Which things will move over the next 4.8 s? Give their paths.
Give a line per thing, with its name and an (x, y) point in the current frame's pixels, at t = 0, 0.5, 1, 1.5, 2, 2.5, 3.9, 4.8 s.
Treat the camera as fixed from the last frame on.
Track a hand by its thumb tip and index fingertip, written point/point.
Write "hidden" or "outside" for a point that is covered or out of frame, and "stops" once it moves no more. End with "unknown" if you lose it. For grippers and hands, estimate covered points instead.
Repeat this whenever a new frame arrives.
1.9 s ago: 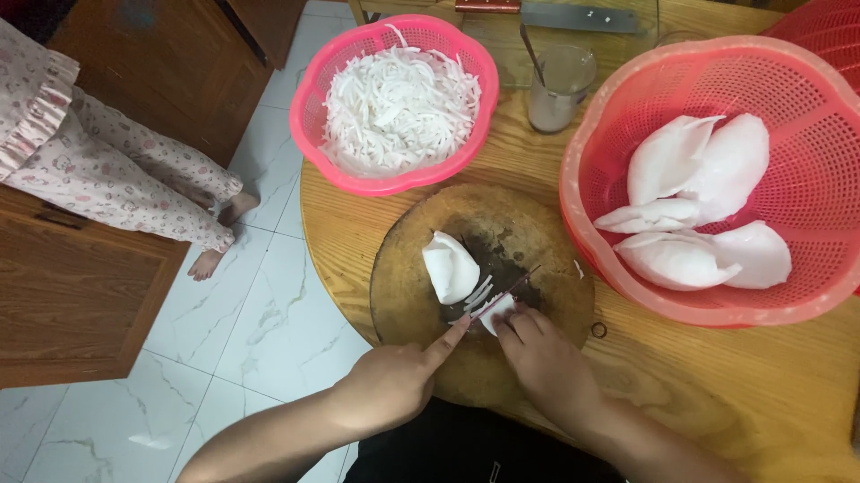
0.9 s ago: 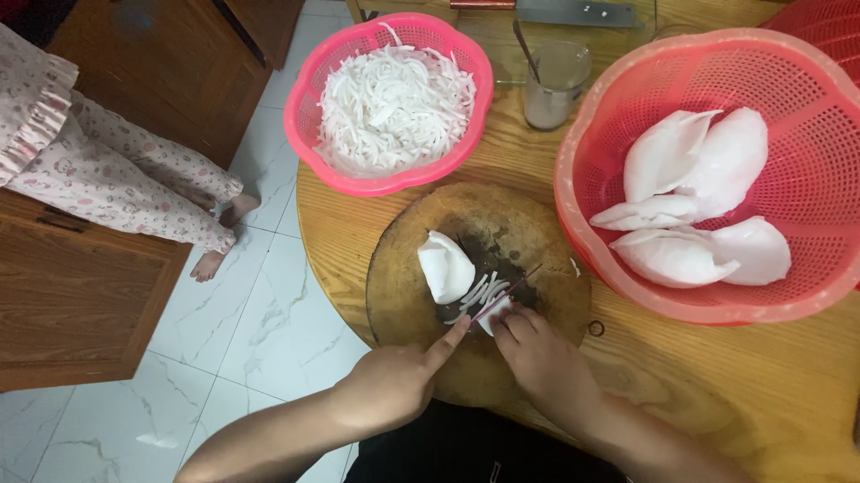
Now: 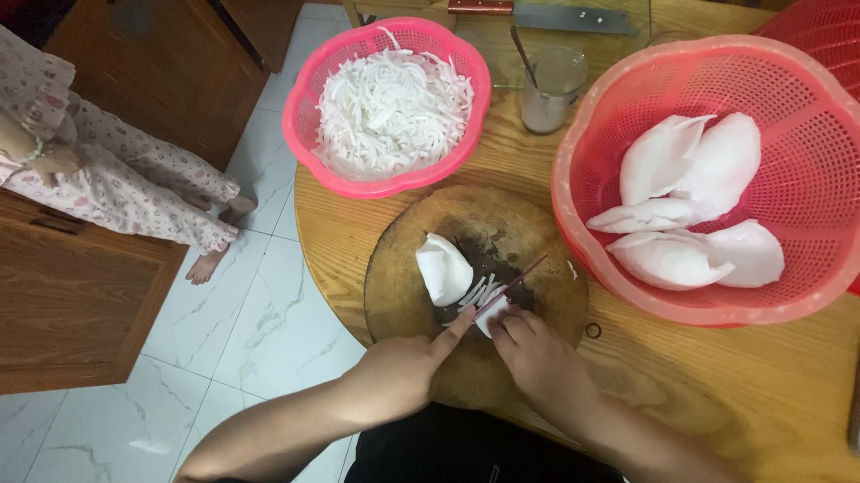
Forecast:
left hand: (419, 378)/(473, 309) (420, 381)/(467, 322) (419, 372)/(474, 308) (420, 385)/(467, 322) (419, 373)/(472, 307) (416, 384)/(465, 320) (418, 389)/(471, 323) (424, 389)/(470, 327)

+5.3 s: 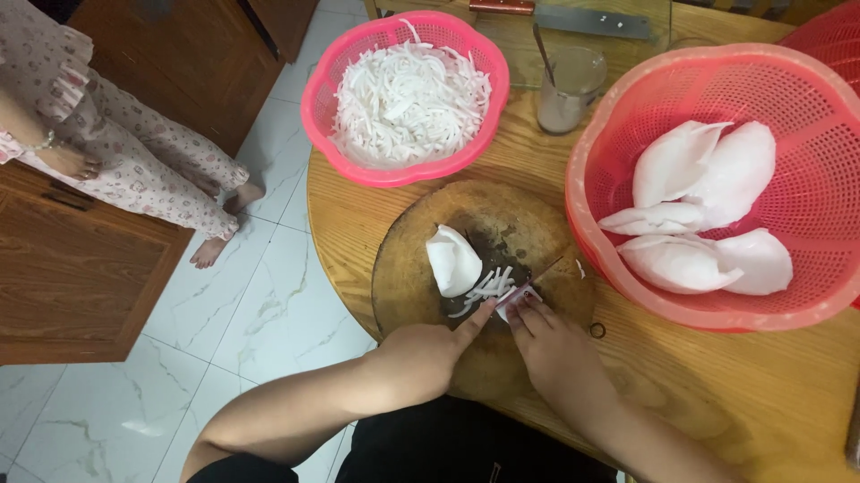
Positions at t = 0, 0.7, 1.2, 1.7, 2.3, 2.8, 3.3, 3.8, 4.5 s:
purple knife: (496, 305) (484, 309) (480, 317) (493, 305) (484, 314) (496, 307) (485, 317) (495, 306) (491, 310)
left hand: (427, 364)/(491, 299) (430, 371)/(480, 302) (422, 376)/(476, 316) (433, 358)/(489, 295) (427, 377)/(480, 312) (438, 358)/(493, 295) (428, 377)/(482, 315) (424, 363)/(487, 301) (429, 364)/(487, 299)

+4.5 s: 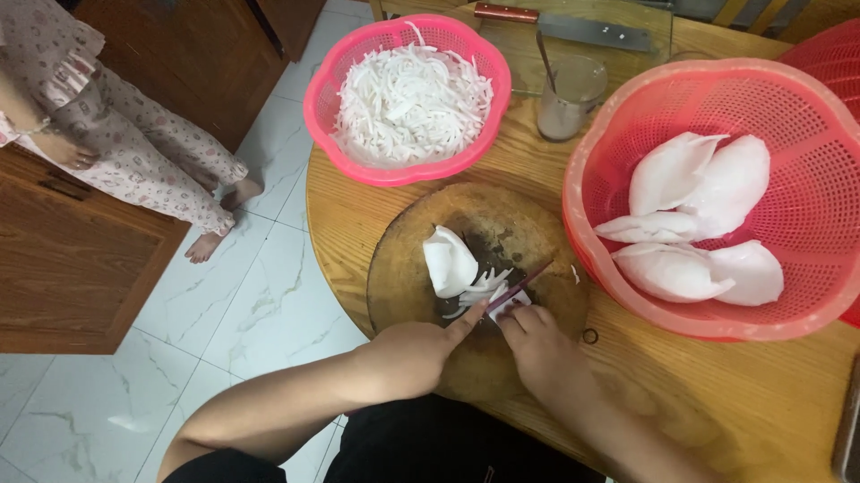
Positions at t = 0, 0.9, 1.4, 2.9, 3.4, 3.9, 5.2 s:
purple knife: (485, 311) (380, 186) (355, 191) (482, 328) (491, 315) (489, 312) (492, 318)
left hand: (423, 363)/(482, 300) (380, 201)/(365, 181) (357, 190)/(356, 182) (435, 377)/(476, 327) (426, 373)/(486, 308) (437, 368)/(487, 303) (437, 382)/(489, 314)

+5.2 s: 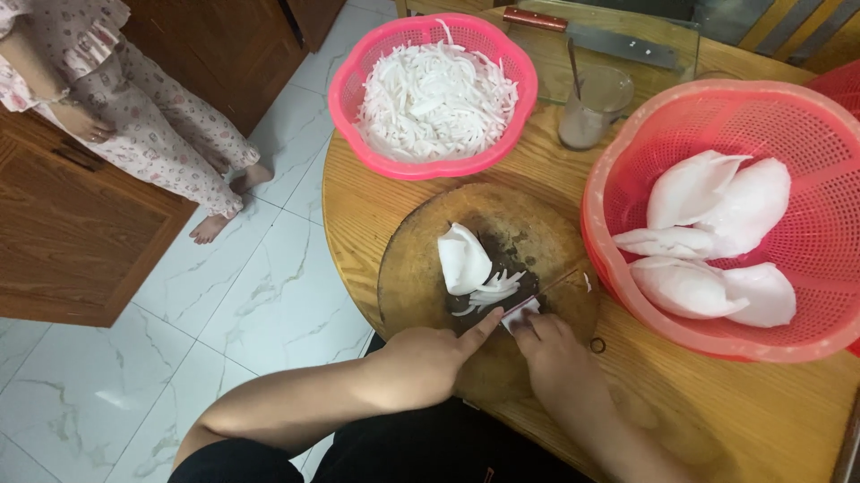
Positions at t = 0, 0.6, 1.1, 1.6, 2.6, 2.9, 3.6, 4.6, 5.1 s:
purple knife: (504, 315) (507, 310) (502, 317) (517, 303) (480, 315) (482, 315) (478, 315) (451, 318) (467, 313)
small white piece of coconut flesh: (521, 315) (521, 315) (521, 315) (532, 303) (533, 313) (530, 322) (524, 317) (508, 329) (517, 319)
left hand: (444, 374)/(501, 311) (451, 353)/(510, 298) (441, 376)/(498, 312) (458, 344)/(518, 291) (463, 330)/(490, 284) (463, 330)/(491, 284) (461, 331)/(488, 282) (441, 331)/(462, 277) (454, 329)/(477, 279)
right hand: (523, 348)/(516, 323) (516, 346)/(515, 325) (520, 348)/(515, 323) (531, 337)/(522, 312) (534, 335)/(539, 307) (532, 318)/(533, 304) (528, 309)/(528, 306) (468, 156)/(473, 84) (530, 348)/(514, 322)

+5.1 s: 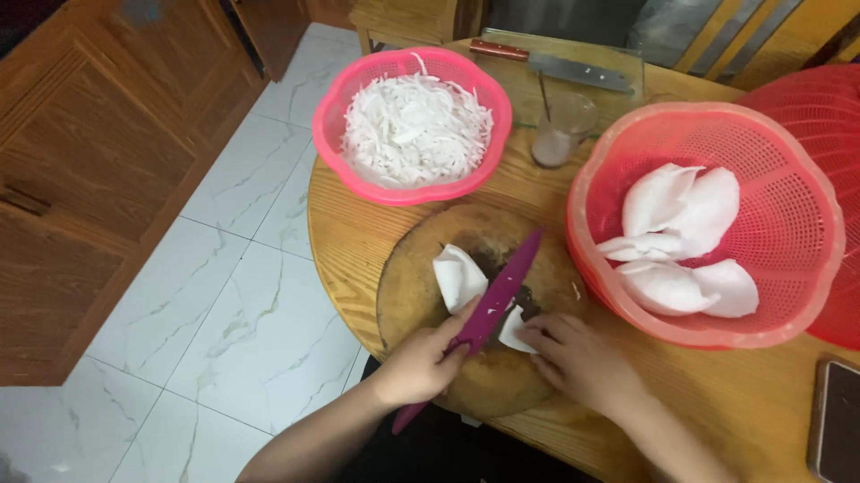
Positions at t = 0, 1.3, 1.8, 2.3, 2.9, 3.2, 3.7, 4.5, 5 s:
purple knife: (474, 330) (496, 339) (501, 337) (514, 327) (488, 324) (482, 332) stops
small white piece of coconut flesh: (519, 331) (528, 327) (524, 325) (523, 326) (513, 322) (504, 321) stops
left hand: (464, 347)/(480, 296) (484, 360)/(506, 309) (490, 357)/(507, 311) (484, 363)/(518, 307) (478, 342)/(495, 292) (468, 359)/(488, 309) (446, 383)/(486, 322) (450, 375)/(488, 314) (450, 383)/(487, 321)
right hand: (533, 358)/(516, 335) (537, 345)/(526, 343) (536, 344)/(526, 341) (532, 355)/(517, 335) (520, 344)/(507, 331) (514, 348)/(502, 333) stops

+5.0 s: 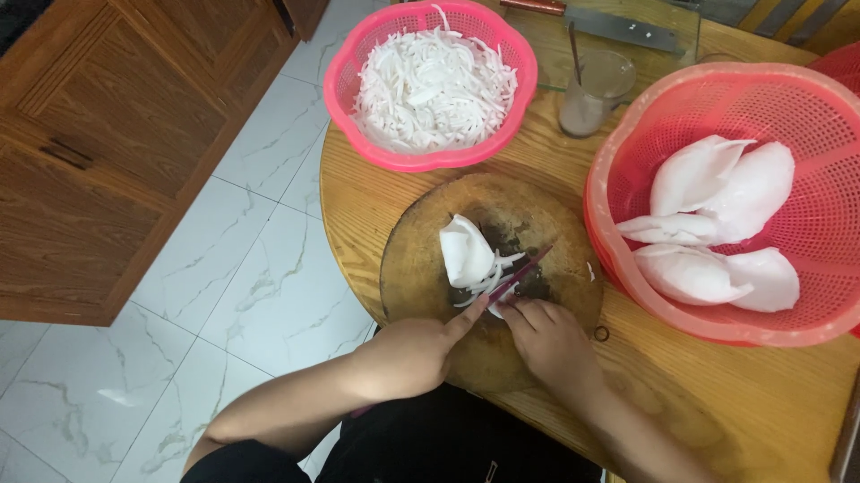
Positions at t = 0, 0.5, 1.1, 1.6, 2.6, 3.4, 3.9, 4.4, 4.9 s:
small white piece of coconut flesh: (504, 302) (503, 301) (503, 305) (505, 306) (520, 315) (531, 311) (542, 293) (526, 327) (520, 325)
left hand: (441, 355)/(485, 295) (447, 345)/(487, 287) (434, 361)/(484, 300) (443, 344)/(488, 287) (453, 327)/(487, 276) (456, 326)/(478, 284) (456, 326)/(479, 281) (452, 329)/(487, 278) (454, 329)/(487, 279)
right hand: (513, 329)/(501, 305) (513, 330)/(501, 307) (515, 330)/(501, 306) (518, 332)/(503, 306) (533, 324)/(518, 318) (534, 318)/(541, 289) (556, 294)/(550, 276) (519, 345)/(521, 336) (526, 347)/(521, 326)

